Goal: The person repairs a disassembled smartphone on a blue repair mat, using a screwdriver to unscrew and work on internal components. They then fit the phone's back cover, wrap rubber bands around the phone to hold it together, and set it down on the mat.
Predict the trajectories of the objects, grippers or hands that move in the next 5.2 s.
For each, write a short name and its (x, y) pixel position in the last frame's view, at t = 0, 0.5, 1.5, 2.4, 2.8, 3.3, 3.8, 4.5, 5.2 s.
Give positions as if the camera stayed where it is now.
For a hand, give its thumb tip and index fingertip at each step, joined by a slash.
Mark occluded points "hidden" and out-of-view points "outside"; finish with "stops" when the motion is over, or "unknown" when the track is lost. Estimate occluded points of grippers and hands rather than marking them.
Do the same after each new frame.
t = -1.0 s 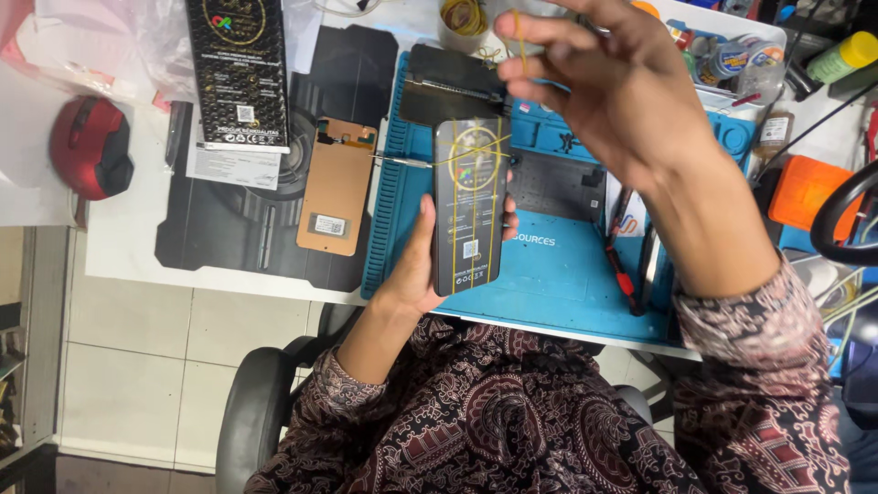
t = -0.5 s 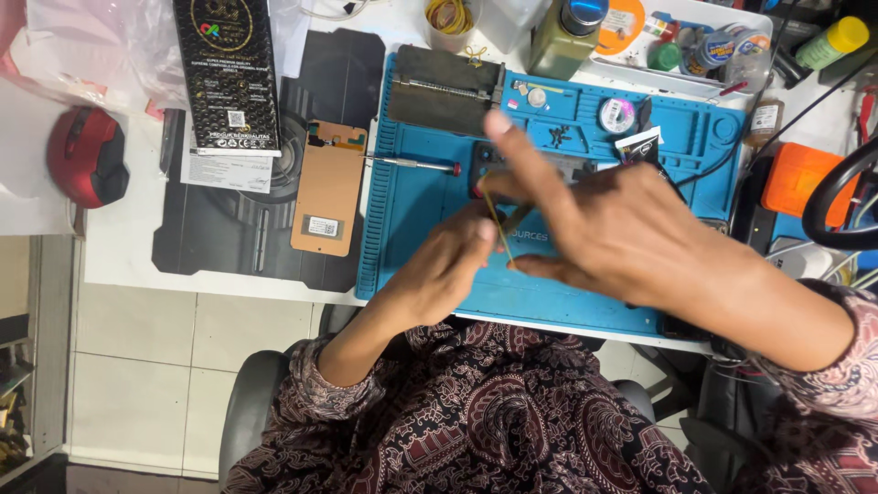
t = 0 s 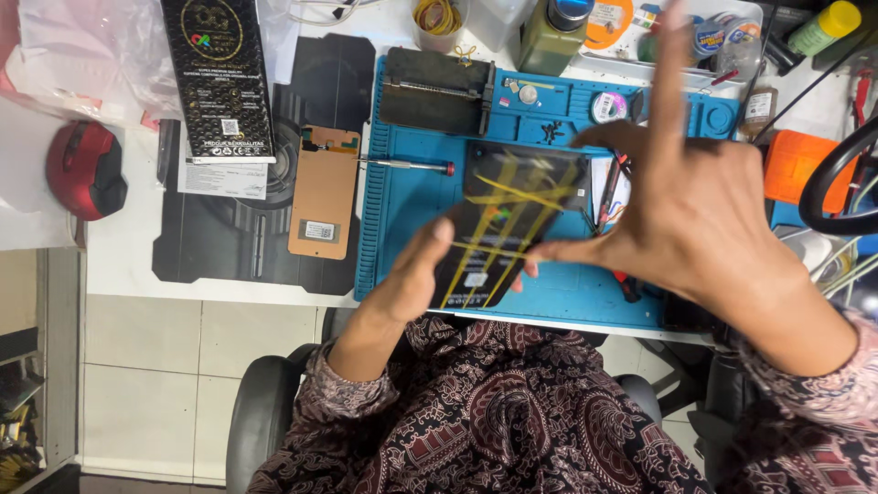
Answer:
black smartphone with printed screen film: (502, 226) (453, 207) (500, 259) (492, 219) (490, 223) (491, 223) (477, 222) (394, 239) (428, 182)
yellow rubber band: (528, 247) (562, 245) (512, 243) (508, 219) (505, 220) (504, 222) (492, 219) (397, 235) (428, 184)
left hand: (444, 220)/(523, 212) (404, 183)/(502, 169) (498, 243)/(506, 237) (493, 169)/(520, 231) (486, 171)/(522, 228) (496, 168)/(520, 237) (470, 168)/(508, 231) (358, 201)/(424, 232) (370, 168)/(458, 160)
right hand: (548, 244)/(674, 37) (621, 244)/(705, 141) (510, 231)/(506, 219) (543, 206)/(520, 160) (538, 268)/(515, 167) (542, 273)/(506, 161) (526, 266)/(490, 166) (497, 52)/(488, 50) (545, 166)/(543, 151)

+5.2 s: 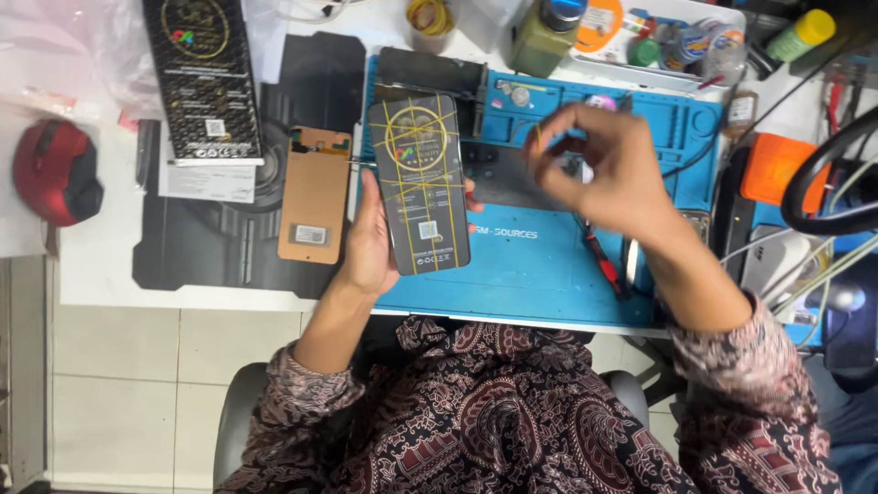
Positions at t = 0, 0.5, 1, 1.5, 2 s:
black smartphone with printed screen film: (420, 184) (468, 203) (468, 217) (524, 240) (555, 257)
yellow rubber band: (420, 185) (468, 203) (473, 228) hidden hidden
yellow rubber band: hidden (571, 244) (535, 264) (579, 254) (569, 258)
left hand: (361, 170)/(449, 161) (417, 179)/(499, 177) (404, 209)/(497, 188) (494, 287)/(448, 159) (535, 269)/(561, 242)
right hand: (537, 167)/(536, 153) (563, 246)/(562, 209) (512, 277)/(573, 193) (564, 266)/(605, 193) (553, 283)/(598, 160)

